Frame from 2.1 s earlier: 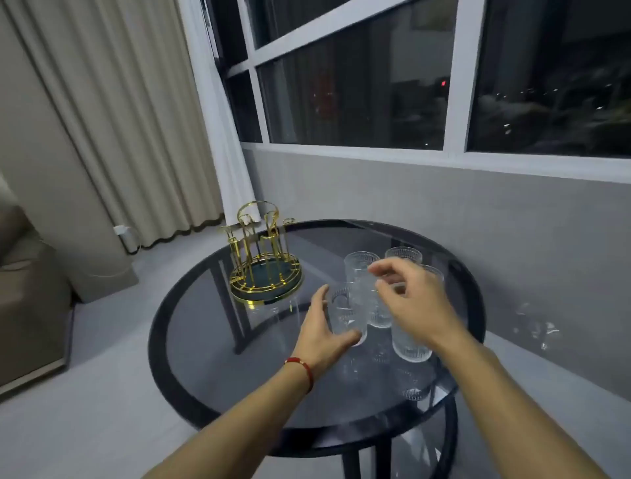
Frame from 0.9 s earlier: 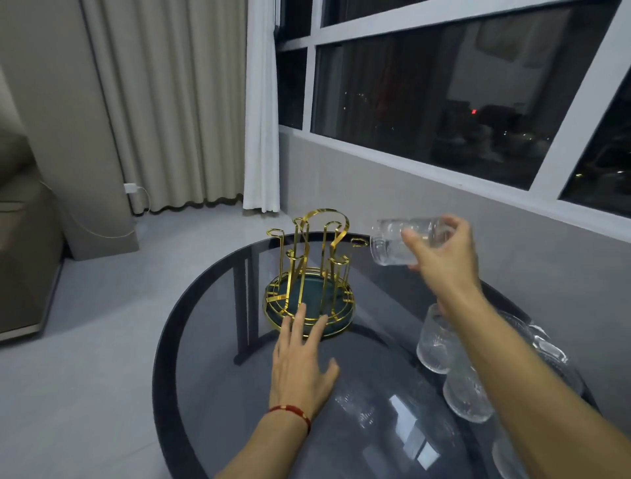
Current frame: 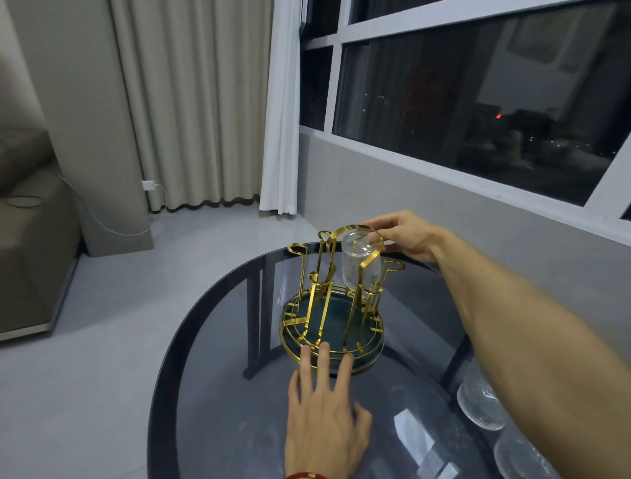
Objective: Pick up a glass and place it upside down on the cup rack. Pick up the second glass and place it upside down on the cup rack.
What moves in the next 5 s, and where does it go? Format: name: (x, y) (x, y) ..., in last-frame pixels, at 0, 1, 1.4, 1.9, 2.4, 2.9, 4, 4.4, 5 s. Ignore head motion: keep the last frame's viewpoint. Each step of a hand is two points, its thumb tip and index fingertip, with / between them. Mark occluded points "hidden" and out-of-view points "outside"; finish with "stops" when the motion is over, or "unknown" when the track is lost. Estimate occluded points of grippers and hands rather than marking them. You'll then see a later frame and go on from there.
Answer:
clear ribbed glass: outside outside outside outside (417, 403) (438, 359) (322, 254) (320, 265) (327, 259)
left hand: (358, 404)/(351, 350) (398, 418)/(383, 358) outside outside/(581, 475) (449, 417)/(387, 375) (364, 389)/(342, 346) (366, 399)/(350, 346) (362, 396)/(348, 348) (374, 408)/(358, 355)
right hand: (370, 242)/(360, 233) (510, 331)/(476, 314) outside outside (463, 417)/(423, 407) (464, 363)/(481, 332) (315, 241)/(322, 219) (315, 228)/(324, 219) (593, 393)/(556, 363)

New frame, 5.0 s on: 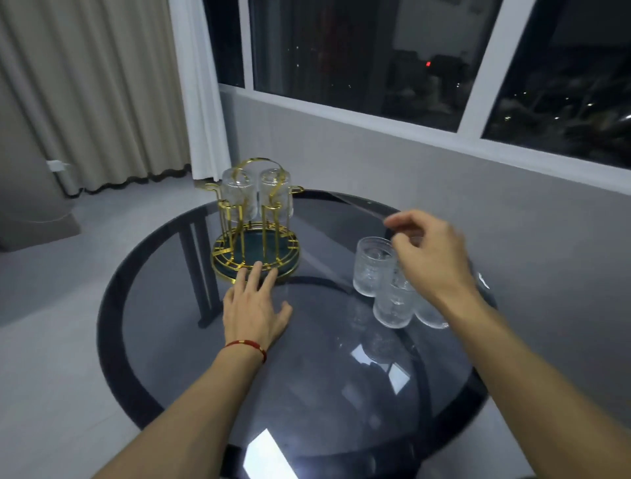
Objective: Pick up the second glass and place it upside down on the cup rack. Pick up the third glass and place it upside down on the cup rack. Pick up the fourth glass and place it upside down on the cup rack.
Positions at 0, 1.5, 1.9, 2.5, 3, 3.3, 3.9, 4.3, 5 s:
clear ribbed glass: (395, 297) (334, 252) (270, 148) (215, 183) (215, 210) stops
clear ribbed glass: (432, 310) (432, 310) (432, 310) (432, 310) (432, 310) (432, 310) (432, 310) (432, 310) (390, 284)
left hand: (287, 299)/(273, 265) (280, 257)/(286, 257) (286, 293)/(269, 262) (281, 294)/(268, 263) (278, 294)/(267, 263) (278, 297)/(268, 265) (310, 301)/(300, 275) (393, 312)/(393, 277) (406, 293)/(367, 243)
right hand: (402, 239)/(383, 226) (346, 248)/(353, 244) (273, 129)/(293, 110) (192, 161)/(206, 141) (208, 197)/(215, 178) (207, 190)/(217, 183) (362, 288)/(353, 277) (436, 295)/(491, 275) (374, 314)/(395, 258)

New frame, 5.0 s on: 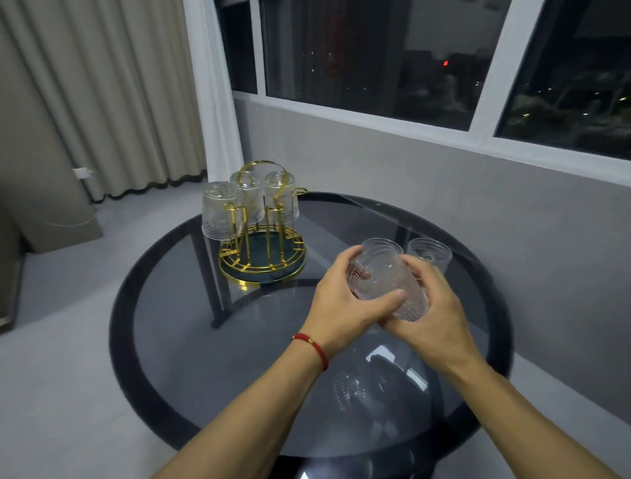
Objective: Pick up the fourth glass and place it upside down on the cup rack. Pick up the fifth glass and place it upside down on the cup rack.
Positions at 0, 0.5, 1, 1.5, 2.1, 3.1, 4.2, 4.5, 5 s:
clear ribbed glass: (387, 284) (322, 233) (312, 188) (292, 212) stops
clear ribbed glass: (381, 253) (381, 253) (381, 253) (381, 253) (381, 253) (380, 277) (280, 227) (240, 188) (237, 224)
left hand: (403, 293)/(366, 243) (287, 256)/(280, 247) (294, 295)/(278, 267) (296, 301)/(279, 268) (292, 300)/(278, 268) (402, 281)/(363, 248) (284, 306)/(269, 269) (285, 306)/(266, 268) (284, 305)/(264, 268)
right hand: (371, 314)/(394, 258) (328, 229)/(352, 212) (305, 169)/(333, 157) (281, 198)/(299, 179) (334, 236)/(324, 210) (416, 299)/(403, 289) (286, 216)/(310, 195) (232, 175)/(250, 140) (222, 215)/(225, 184)

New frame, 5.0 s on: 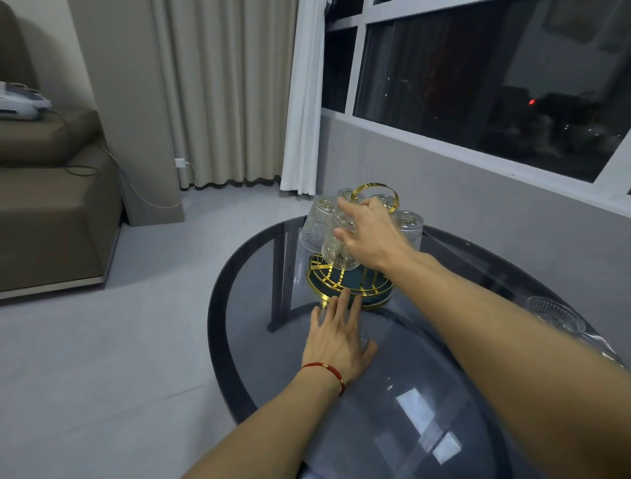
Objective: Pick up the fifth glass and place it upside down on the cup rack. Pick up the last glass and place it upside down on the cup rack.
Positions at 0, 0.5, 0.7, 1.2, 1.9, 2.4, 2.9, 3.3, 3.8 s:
clear ribbed glass: (554, 320) (554, 320) (554, 320) (542, 332) (456, 332) (440, 292) (409, 237) (383, 252) (378, 254)
left hand: (375, 336)/(358, 291) (373, 336)/(355, 292) (373, 334)/(358, 292) (428, 342)/(429, 286) (478, 346)/(431, 279) (389, 300)/(386, 301) (379, 329)/(365, 296) (381, 334)/(364, 299) (379, 334)/(366, 305)
right hand: (336, 231)/(341, 201) (350, 237)/(356, 211) (428, 279)/(420, 252) (513, 339)/(572, 335) (439, 365)/(451, 317) (446, 294)/(463, 281) (406, 235)/(429, 202) (376, 244)/(376, 230) (375, 248)/(378, 213)

